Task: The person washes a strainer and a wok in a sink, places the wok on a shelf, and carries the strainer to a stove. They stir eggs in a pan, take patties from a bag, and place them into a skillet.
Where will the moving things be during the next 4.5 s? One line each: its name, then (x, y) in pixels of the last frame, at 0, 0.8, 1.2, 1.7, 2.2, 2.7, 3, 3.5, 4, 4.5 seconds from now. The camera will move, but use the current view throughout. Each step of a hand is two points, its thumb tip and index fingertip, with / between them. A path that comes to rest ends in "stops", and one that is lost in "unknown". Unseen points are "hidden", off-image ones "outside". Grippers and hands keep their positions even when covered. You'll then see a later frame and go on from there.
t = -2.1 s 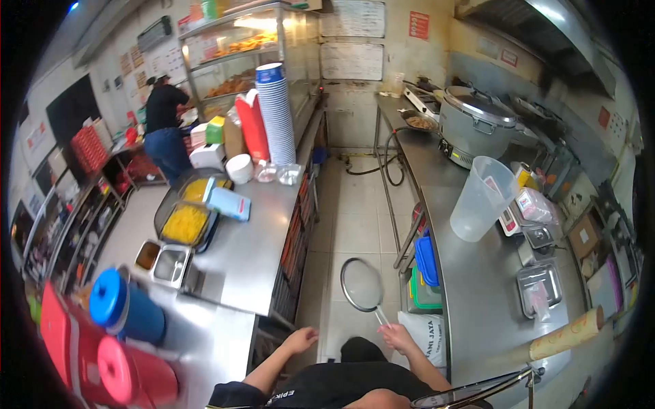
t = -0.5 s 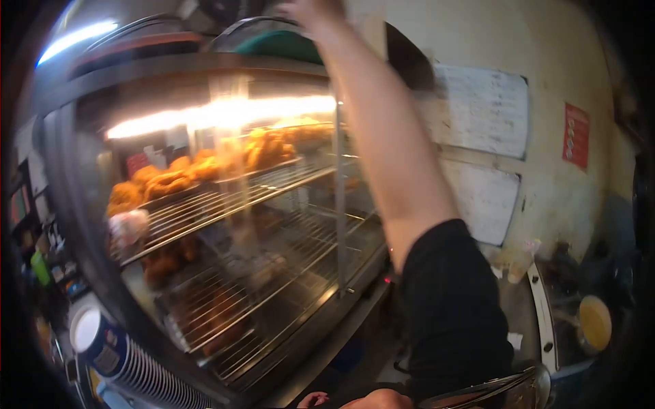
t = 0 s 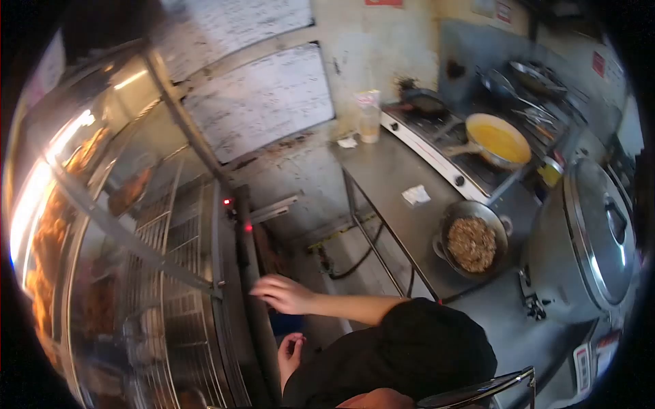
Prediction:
dark teal silicone spatula: (450, 134) (450, 134) (450, 134) (452, 124) (445, 95) (518, 146) (488, 139) (487, 125) (516, 135) (491, 131)
left hand: (301, 340)/(301, 336) (376, 233)/(377, 231) (403, 184)/(405, 184) (400, 145)/(401, 146) (413, 141)/(416, 146) (462, 143)/(468, 153) (465, 144)/(463, 154) (467, 146)/(464, 156) (462, 147)/(463, 158) (463, 150)/(462, 157)
right hand: (269, 307)/(259, 298) (418, 260)/(416, 262) (441, 221)/(437, 222) (442, 143)/(446, 135) (450, 116)/(455, 111) (535, 139)/(534, 142) (504, 143)/(501, 143) (498, 136)/(497, 138) (528, 145)/(528, 146) (509, 138)/(506, 137)

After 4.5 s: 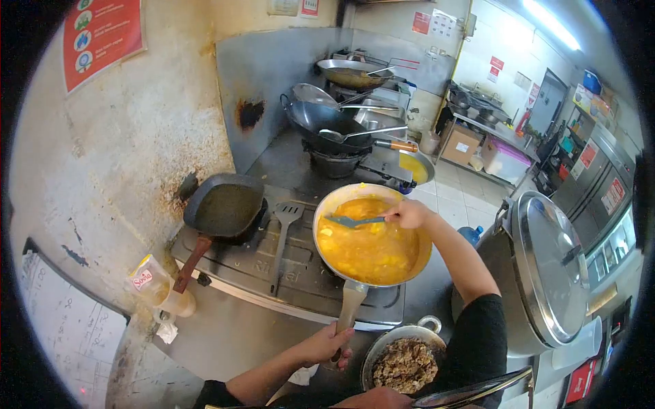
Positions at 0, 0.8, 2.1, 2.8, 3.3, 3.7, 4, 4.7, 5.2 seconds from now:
dark teal silicone spatula: (357, 221) (409, 225) (418, 242) (415, 240) (415, 248) (417, 215) (425, 245) (387, 268) (413, 208)
black square skillet with brown handle: (224, 207) (224, 207) (224, 207) (209, 219) (222, 209) (226, 206) stops
left hand: (353, 331)/(352, 334) (349, 330)/(349, 334) (201, 276)/(207, 280) (186, 273)/(172, 268) (198, 273)/(188, 268) (306, 319)/(313, 317) (342, 319)/(357, 326) stops
right hand: (391, 219)/(384, 216) (427, 232)/(424, 231) (424, 282)/(422, 269) (427, 277)/(423, 264) (443, 282)/(438, 270) (441, 232)/(438, 228) (449, 249)/(446, 251) (405, 272)/(400, 274) (437, 221)/(437, 219)

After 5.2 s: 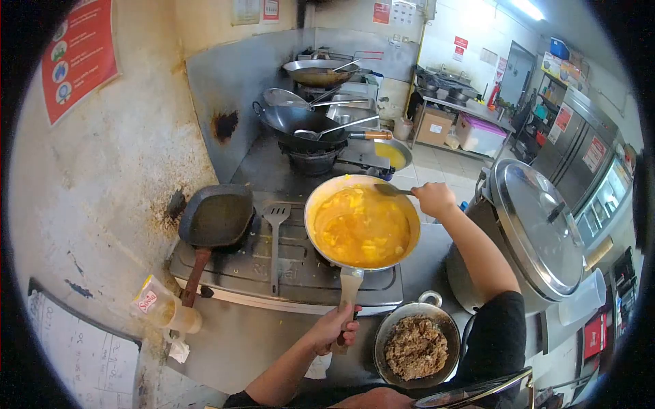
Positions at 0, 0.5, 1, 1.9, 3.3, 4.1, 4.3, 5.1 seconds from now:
dark teal silicone spatula: (395, 191) (338, 207) (341, 180) (382, 260) (377, 223) (378, 206) (371, 209) (362, 211)
right hand: (419, 199)/(419, 197) (375, 198)/(367, 196) (371, 166)/(372, 165) (403, 266)/(406, 271) (399, 236)/(395, 232) (399, 212)/(392, 208) (395, 216)/(387, 209) (407, 210)/(392, 206)

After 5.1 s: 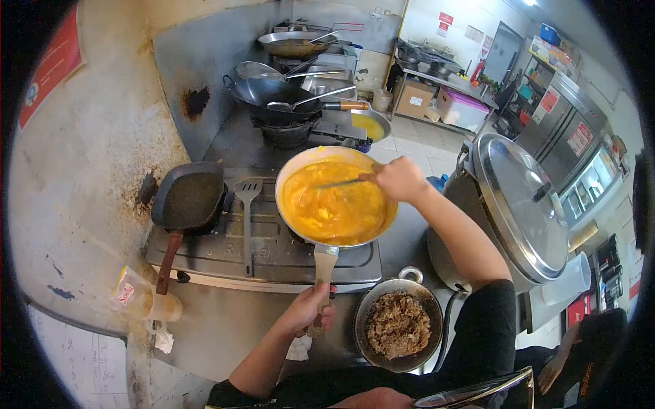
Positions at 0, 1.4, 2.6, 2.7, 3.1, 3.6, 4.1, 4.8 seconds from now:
dark teal silicone spatula: (336, 184) (337, 215) (263, 232) (281, 245) stops
clear plastic bag of patties: hidden hidden (507, 365) (507, 365) (496, 342) (490, 333) (487, 334) (447, 394)
left hand: (326, 284)/(334, 293) (319, 295)/(330, 300) (246, 372)/(245, 363) (249, 376)/(249, 369) (319, 382)/(321, 379) (370, 390)/(371, 387) (421, 390)/(422, 388) (404, 400)/(419, 364)
right hand: (383, 183)/(367, 179) (380, 245)/(367, 228) (268, 293)/(273, 281) (295, 327)/(306, 323) (484, 358)/(494, 359) (484, 349)/(484, 345) (496, 340)/(496, 340) (451, 405)/(482, 364)

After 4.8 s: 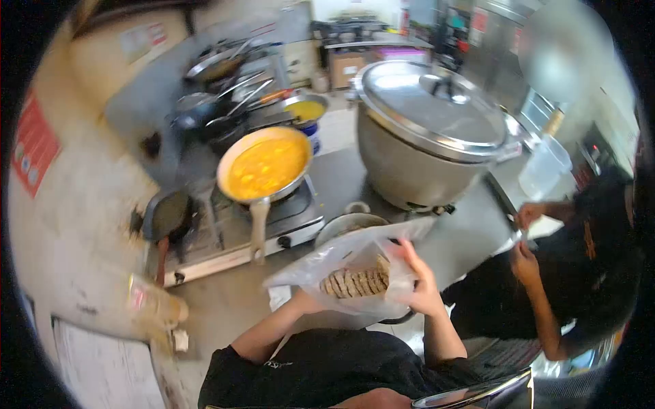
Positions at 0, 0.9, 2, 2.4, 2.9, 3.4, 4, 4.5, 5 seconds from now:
clear plastic bag of patties: (353, 276) (178, 329) (133, 275) (146, 242) (145, 215) (160, 213) (162, 215) (157, 215) (121, 270)
single meat patty: hidden hidden hidden hidden (121, 224) (136, 224) (133, 226) (126, 229) (126, 229)
left hand: (350, 308)/(349, 267) (217, 346)/(201, 331) (156, 276)/(148, 274) (166, 245)/(155, 241) (171, 211)/(162, 209) (176, 213)/(167, 209) (168, 213)/(166, 210) (167, 214)/(162, 208) (151, 299)/(154, 293)
right hand: (389, 300)/(401, 246) (205, 326)/(196, 314) (155, 265)/(157, 257) (169, 222)/(171, 222) (173, 199)/(177, 200) (179, 199)/(183, 200) (180, 203)/(183, 203) (174, 202)/(181, 202) (143, 250)/(153, 247)

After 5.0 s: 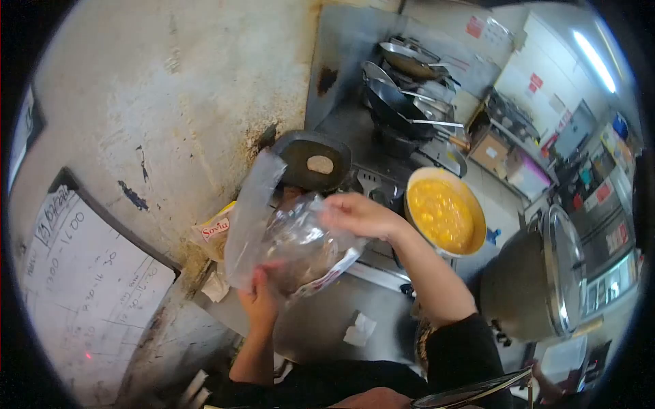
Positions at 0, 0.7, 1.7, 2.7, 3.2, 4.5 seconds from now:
gray slotted turner: hidden (369, 188) (335, 172) (364, 222) stops
clear plastic bag of patties: (300, 243) (267, 307) (256, 313) (277, 321) (302, 351) (341, 377)
left hand: (267, 272)/(272, 263) (247, 334)/(252, 334) (250, 341)/(244, 332) (271, 349)/(258, 335) (279, 387)/(277, 366) (338, 398)/(332, 366)
right hand: (325, 220)/(329, 221) (387, 231)/(386, 210) (348, 217)/(349, 200) (305, 335)/(293, 288) (329, 374)/(312, 341) (364, 396)/(344, 359)

